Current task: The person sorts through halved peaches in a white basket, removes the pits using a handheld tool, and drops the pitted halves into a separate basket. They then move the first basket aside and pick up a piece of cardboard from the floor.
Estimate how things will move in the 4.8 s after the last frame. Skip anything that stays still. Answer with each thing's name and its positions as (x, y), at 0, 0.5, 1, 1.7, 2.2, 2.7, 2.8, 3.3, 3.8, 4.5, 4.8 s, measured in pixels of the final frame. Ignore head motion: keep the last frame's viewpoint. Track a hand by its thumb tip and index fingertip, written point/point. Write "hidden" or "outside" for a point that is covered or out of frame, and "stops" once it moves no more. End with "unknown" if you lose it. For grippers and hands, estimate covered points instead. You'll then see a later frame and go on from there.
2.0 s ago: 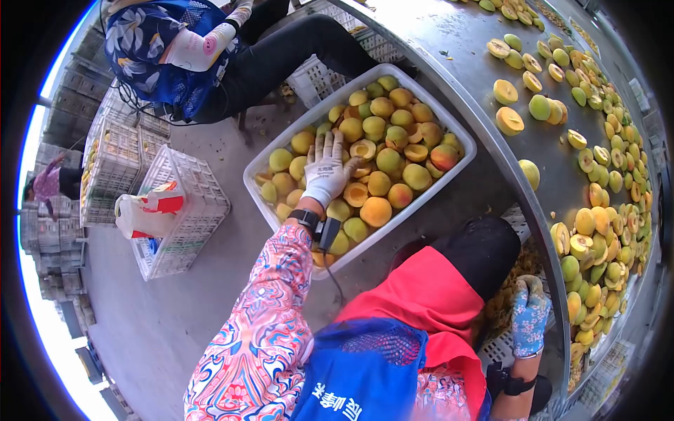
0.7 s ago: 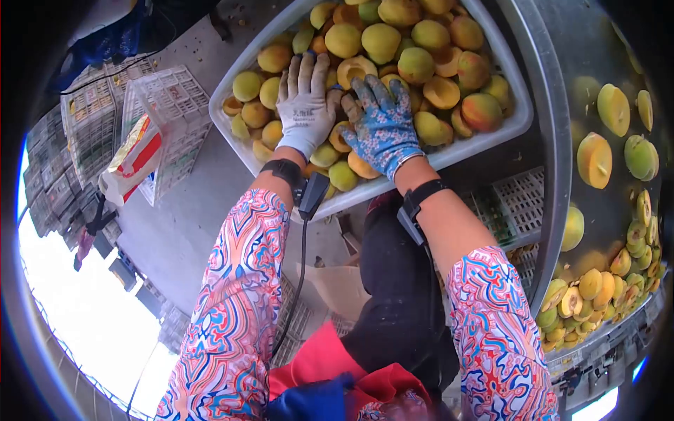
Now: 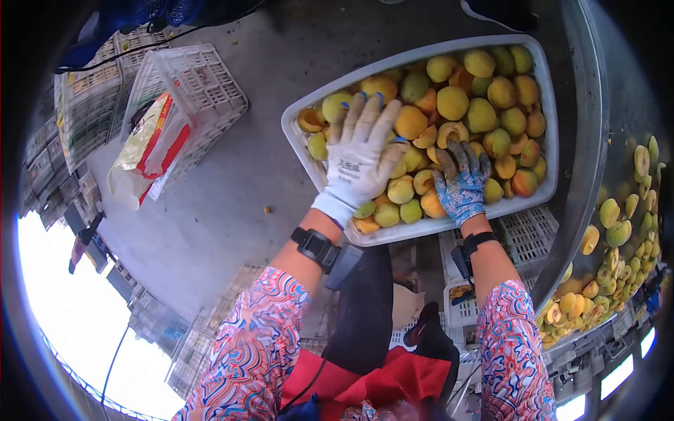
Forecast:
white basket of peach halves: (427, 137) (427, 137) (427, 137) (428, 139) (433, 129) (359, 142) (378, 119) (377, 133) (363, 134) (355, 137) (321, 160)
left hand: (402, 147)/(394, 104) (373, 135)/(366, 99) (369, 135)/(364, 99) (316, 175)/(313, 171) (322, 174)/(318, 169) (247, 193)/(252, 181) (245, 210)/(245, 200) (297, 198)/(293, 192) (352, 321)/(350, 316) (234, 239)/(233, 228) (250, 214)/(259, 214)
right hand: (437, 172)/(440, 153) (441, 175)/(444, 154) (488, 141)/(496, 135) (528, 144)/(538, 139) (558, 136)/(559, 138) (529, 146)/(526, 142) (519, 150)/(517, 145) (521, 171)/(521, 164) (519, 169)/(520, 161) (513, 113)/(505, 116) (510, 110)/(513, 109)

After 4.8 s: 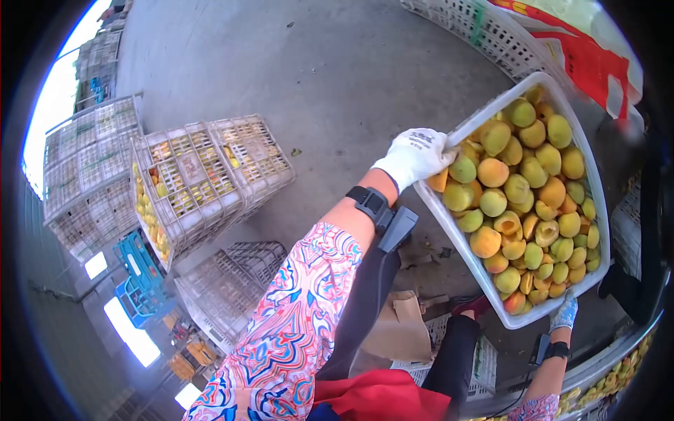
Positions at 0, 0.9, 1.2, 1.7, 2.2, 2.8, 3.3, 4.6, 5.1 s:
white basket of peach halves: (521, 200) (535, 230) (488, 191) (508, 242) stops
empty white basket: (216, 300) (216, 300) (216, 300) (216, 300) (216, 300) hidden hidden (321, 387) (281, 304)
left hand: (457, 153)/(439, 151) (455, 222)/(441, 198) (448, 309)/(439, 299) (483, 352)/(485, 330) (540, 398)/(537, 376) (515, 420)/(510, 399) (511, 409)/(505, 393) outside/(494, 409) (395, 413)/(400, 400)
right hand: (570, 287)/(566, 284) (563, 282)/(564, 274) (507, 275)/(505, 263) (494, 349)/(495, 332) (532, 382)/(533, 375) (483, 405)/(481, 403) (452, 412)/(446, 407) (359, 418)/(357, 410) (259, 355)/(243, 342)

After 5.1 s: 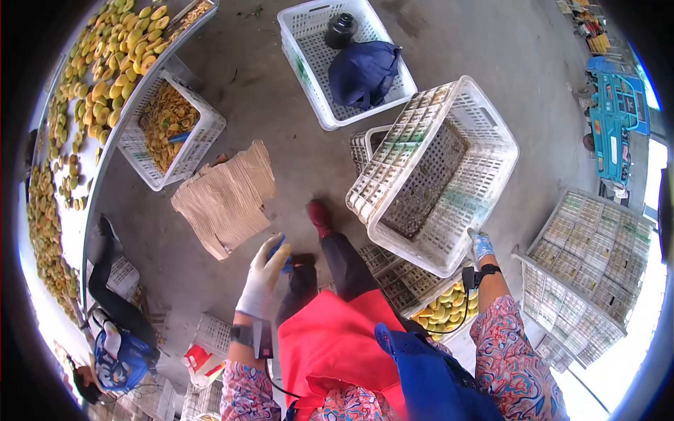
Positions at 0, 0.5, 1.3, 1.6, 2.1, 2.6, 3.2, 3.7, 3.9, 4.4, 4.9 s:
empty white basket: (437, 177) (426, 182) (139, 273) (132, 264) (145, 258) (131, 239) stops
torn cardboard sheet: (225, 200) (225, 200) (225, 200) (225, 200) (225, 200) (221, 207) (233, 205) (239, 180) (261, 141) (244, 115) (240, 82)
orange peach half: hidden (386, 177) (175, 284) (155, 263) (149, 239) (117, 220) (117, 220) (117, 220) (117, 220) (117, 220) hidden
small wooden stool: hidden hidden hidden hidden hidden (181, 206) (189, 189) (191, 180) (210, 150) (200, 133) (200, 99)
left hand: (286, 252)/(282, 240) (343, 222)/(338, 194) (174, 361)/(170, 351) (163, 336)/(162, 331) (164, 322)/(165, 320) (164, 275)/(167, 272) (217, 244)/(215, 250) (226, 219)/(228, 220) (254, 186)/(255, 184) (192, 179)/(193, 180) (138, 168)/(140, 165)
right hand: (470, 230)/(479, 233) (471, 234)/(473, 230) (143, 276)/(156, 270) (133, 260)/(141, 254) (148, 255)/(152, 245) (193, 187)/(187, 166) (206, 188)/(203, 179) (204, 164)/(208, 157) (220, 130)/(222, 122) (195, 111)/(193, 108) (173, 136)/(176, 129)

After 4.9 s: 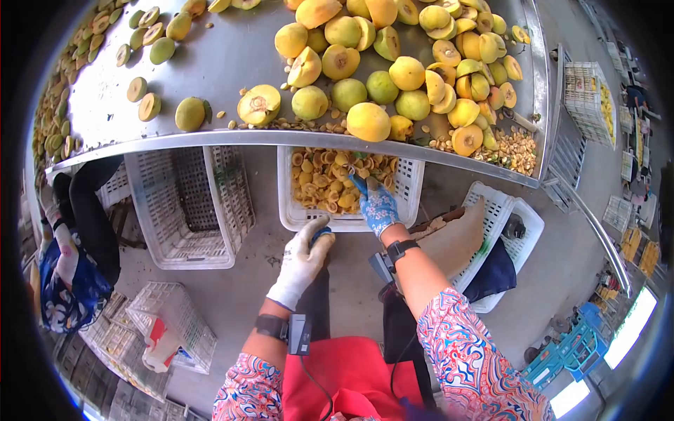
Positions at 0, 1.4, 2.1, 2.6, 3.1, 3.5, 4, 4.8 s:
white basket of peach pits and scraps: (348, 186) (348, 186) (348, 186) (348, 186) (342, 196) (339, 194) (345, 200) (324, 223)
blue-handled pitting tool: (359, 184) (511, 139) (511, 139) (511, 139) (511, 139) (511, 139) hidden hidden
left hand: (329, 238)/(324, 221) (407, 128)/(408, 113) (365, 108)/(366, 83) (359, 217)/(356, 193) (306, 217)/(302, 206) (283, 189)/(278, 178) (294, 169)/(295, 165) (276, 280)/(272, 271)
right hand: (363, 197)/(367, 185) (440, 108)/(438, 105) (364, 105)/(366, 101) (392, 192)/(396, 176) (351, 184)/(357, 175) (362, 174)/(371, 163) (367, 230)/(366, 230) (343, 291)/(337, 290)

